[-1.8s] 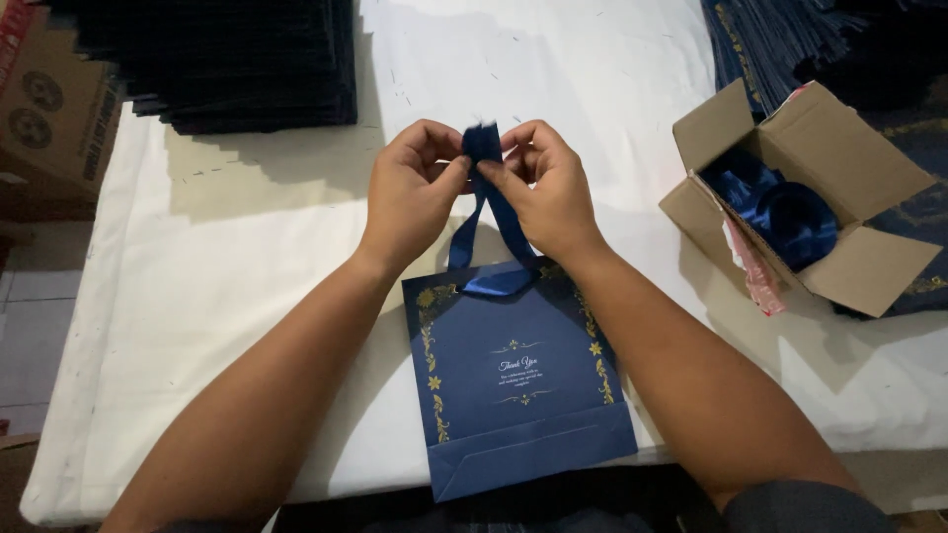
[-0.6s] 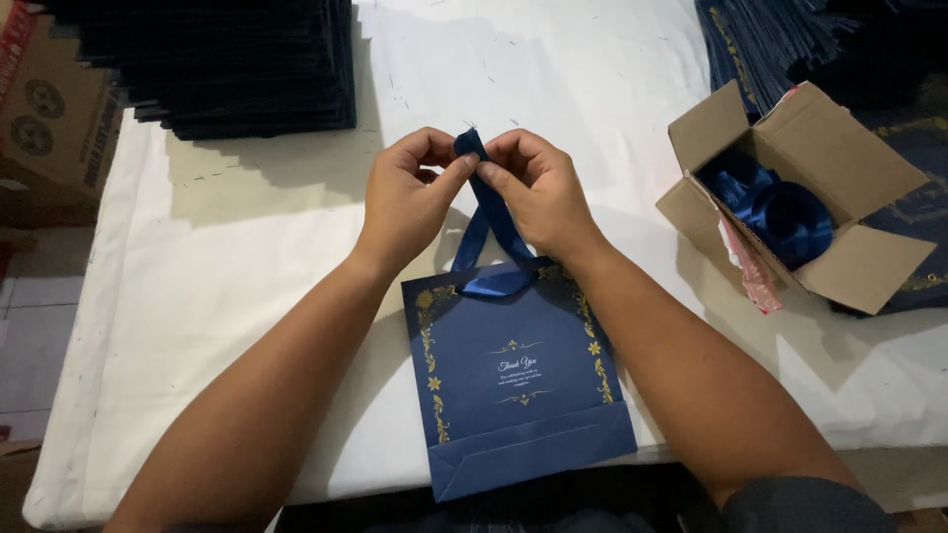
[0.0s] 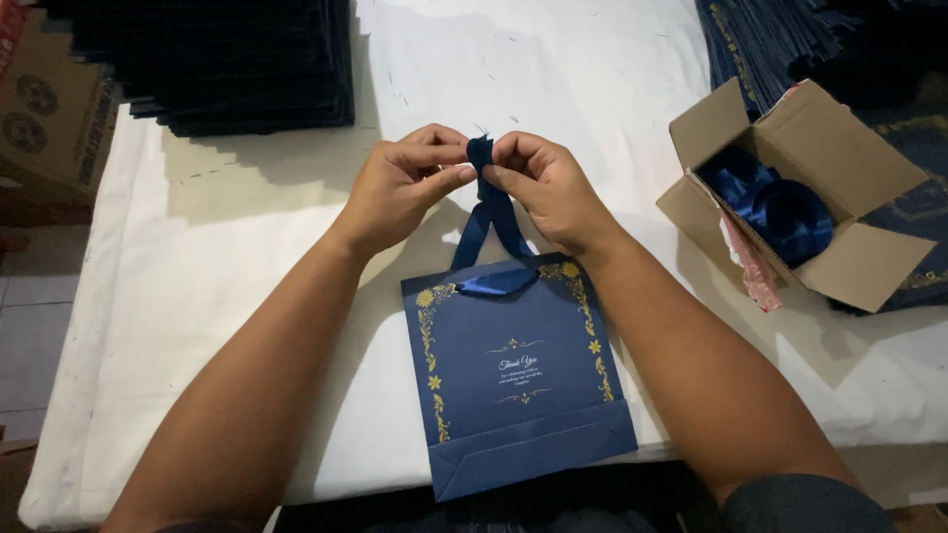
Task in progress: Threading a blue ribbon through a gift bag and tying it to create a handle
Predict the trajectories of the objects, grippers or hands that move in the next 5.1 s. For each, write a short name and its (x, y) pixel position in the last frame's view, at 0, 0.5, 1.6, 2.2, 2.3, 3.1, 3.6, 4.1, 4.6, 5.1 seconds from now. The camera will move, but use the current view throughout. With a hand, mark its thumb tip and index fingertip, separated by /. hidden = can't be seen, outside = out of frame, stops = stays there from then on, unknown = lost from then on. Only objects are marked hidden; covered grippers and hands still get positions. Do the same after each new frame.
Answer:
navy Thank You gift bag: (518, 376) (518, 376) (518, 376) (518, 376) (518, 376) (518, 376) (507, 361) (497, 347) (491, 287) (487, 293)
blue satin ribbon: (490, 204) (490, 207) (478, 212) (472, 218) (470, 218) (467, 210) (475, 198) (465, 215) (487, 156) (468, 182)
left hand: (476, 172)/(485, 149) (480, 173)/(488, 153) (461, 136)/(473, 131) (443, 130)/(456, 126) (443, 129)/(456, 125) (451, 132)/(463, 131) (430, 124)/(446, 118) (418, 116)/(433, 114) (444, 133)/(440, 104) (452, 192)/(447, 106)
right hand: (479, 169)/(482, 165) (480, 180)/(479, 174) (475, 201)/(476, 195) (467, 198)/(478, 188) (467, 196)/(480, 188) (456, 203)/(474, 204) (480, 194)/(482, 167) (483, 199)/(453, 209) (489, 164)/(500, 178) (463, 169)/(474, 191)

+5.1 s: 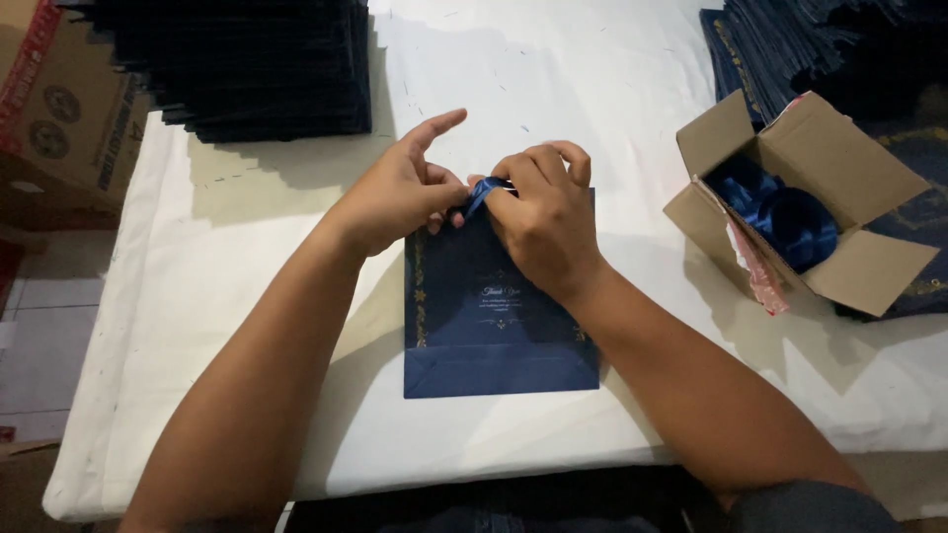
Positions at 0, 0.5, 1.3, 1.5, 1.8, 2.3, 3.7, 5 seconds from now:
blue satin ribbon: (483, 190) (481, 180) (486, 179) (487, 179) (492, 178) (501, 181) (493, 167) (506, 159)
left hand: (467, 199)/(462, 117) (483, 178)/(445, 71) (473, 186)/(482, 96) (480, 185)/(482, 95) (487, 189)/(492, 97) (485, 208)/(517, 112) (476, 154)/(482, 159) (512, 185)/(524, 160)
right hand: (479, 176)/(489, 198) (483, 193)/(467, 189) (502, 189)/(502, 199) (497, 186)/(499, 198) (494, 182)/(501, 203) (504, 185)/(494, 169) (504, 168)/(509, 166) (499, 172)/(503, 173)

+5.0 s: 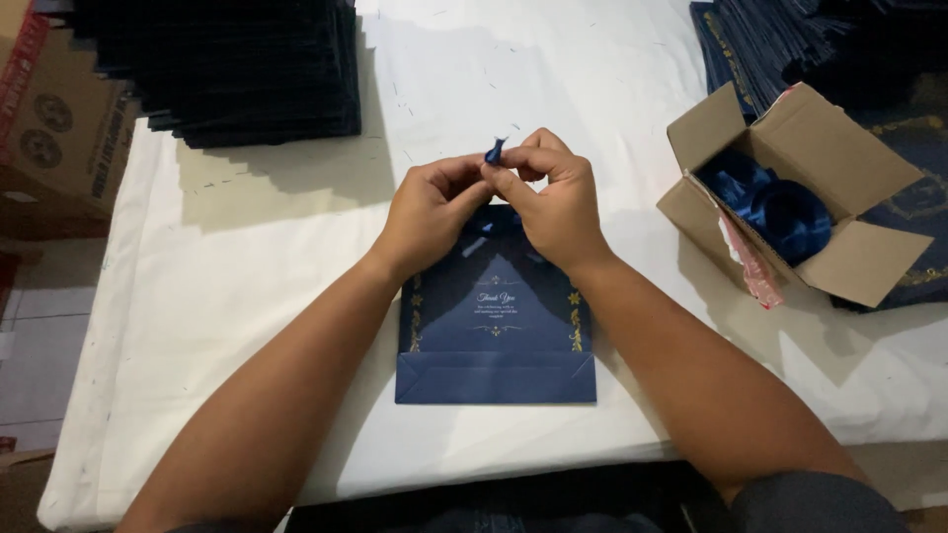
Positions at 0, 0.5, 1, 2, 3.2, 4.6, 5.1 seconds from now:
blue satin ribbon: (493, 157) (501, 153) (493, 196) (483, 191) (469, 194) (485, 187) (482, 171)
left hand: (500, 183)/(511, 157) (511, 185)/(513, 169) (485, 161)/(489, 144) (484, 159)/(485, 140) (455, 174)/(470, 156) (473, 184)/(477, 168) (475, 179)/(471, 160)
right hand: (486, 170)/(490, 171) (489, 166)/(497, 158) (485, 171)/(489, 168) (486, 175)/(486, 178) (474, 182)/(468, 182) (493, 168)/(487, 180) (487, 164)/(483, 167)

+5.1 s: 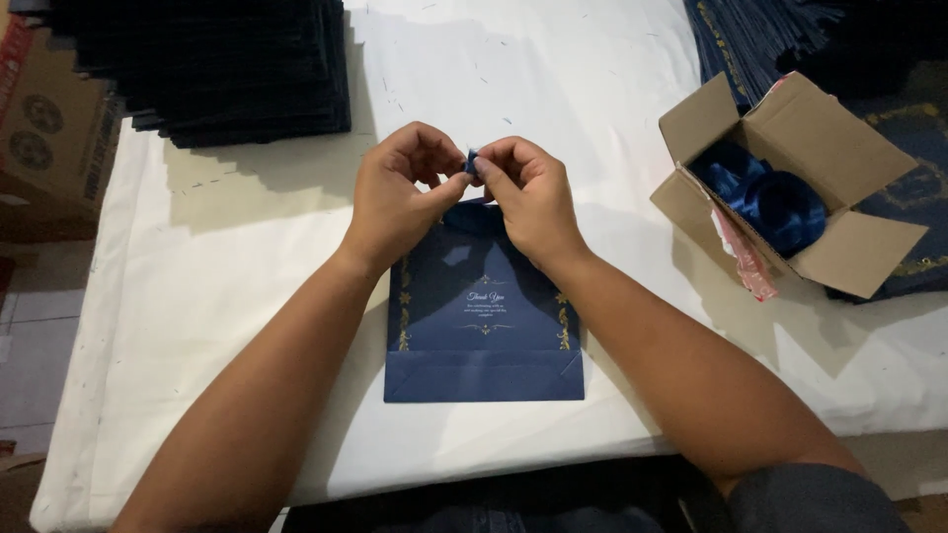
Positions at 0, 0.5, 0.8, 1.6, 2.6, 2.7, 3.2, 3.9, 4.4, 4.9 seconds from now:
blue satin ribbon: (472, 169) (473, 206) (475, 205) (474, 206) (476, 207) (476, 207) (479, 205) (480, 196) stops
left hand: (465, 177)/(461, 158) (468, 161)/(470, 152) (467, 168)/(472, 143) (464, 168)/(466, 170) (464, 171)/(463, 174) (463, 175)/(465, 175) (467, 169)/(469, 169) (465, 163)/(468, 167) (467, 158)/(467, 157) (459, 162)/(470, 173)

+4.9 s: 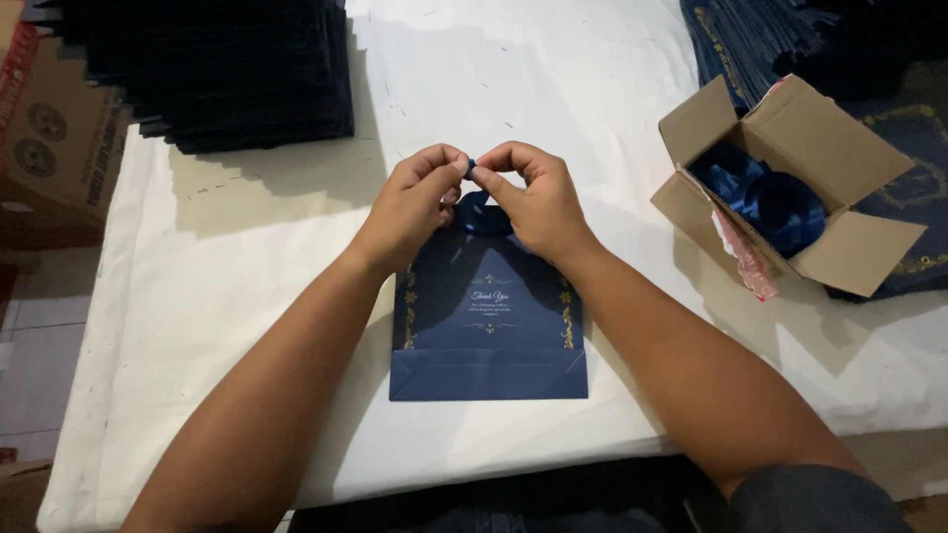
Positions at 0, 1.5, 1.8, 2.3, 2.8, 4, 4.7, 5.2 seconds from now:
blue satin ribbon: (476, 200) (477, 197) (478, 197) (482, 188) (490, 192) (483, 183) (484, 183) (491, 178)
left hand: (461, 166)/(472, 177) (467, 165)/(469, 157) (458, 156)/(466, 153) (459, 156)/(446, 104) (479, 177)/(490, 172) (474, 165)/(474, 162) (469, 168)/(471, 166) (479, 159)/(482, 163)
right hand: (475, 170)/(474, 170) (484, 167)/(482, 156) (481, 169)/(479, 160) (486, 161)/(481, 162) (484, 164)/(488, 159) (489, 159)/(489, 171) (490, 161)/(490, 172) (500, 154)/(495, 162)

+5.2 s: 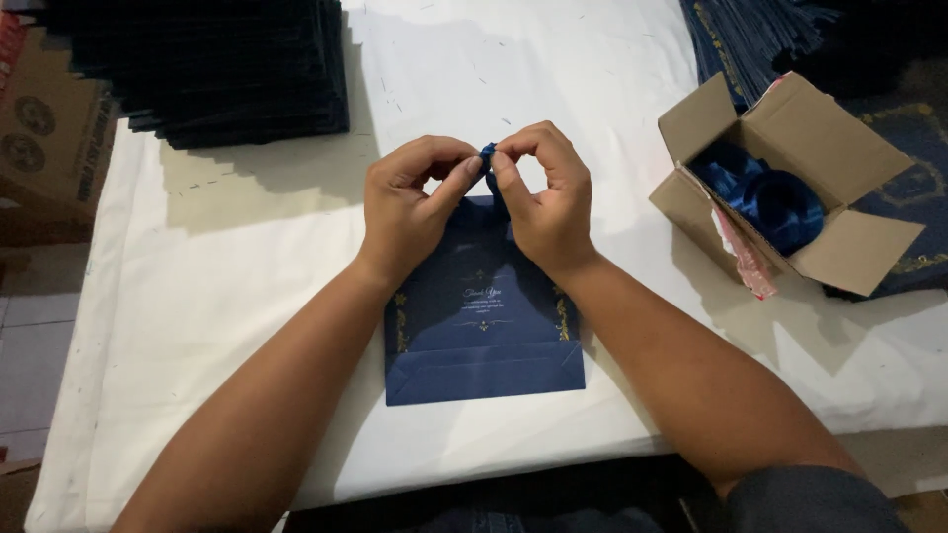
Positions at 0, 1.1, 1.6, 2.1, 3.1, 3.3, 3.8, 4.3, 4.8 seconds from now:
navy Thank You gift bag: (483, 299) (483, 299) (483, 299) (483, 299) (483, 299) (483, 299) (483, 299) (483, 299) (503, 294)
blue satin ribbon: (490, 175) (487, 195) (491, 197) (492, 197) (491, 200) (493, 200) (490, 199) (483, 186) (527, 139)
left hand: (478, 155)/(481, 159) (478, 180)/(481, 154) (482, 176)/(489, 158) (479, 166)/(491, 166) (478, 176)/(485, 174) (479, 180)/(486, 177) (480, 174)/(485, 172) (471, 160)/(479, 159) (458, 195)/(450, 195)
right hand: (500, 150)/(494, 158) (481, 164)/(489, 158) (487, 160)/(499, 145) (504, 139)/(496, 147) (490, 169)/(493, 164) (482, 179)/(486, 159) (490, 171)/(497, 166) (481, 176)/(491, 145) (581, 73)/(574, 72)

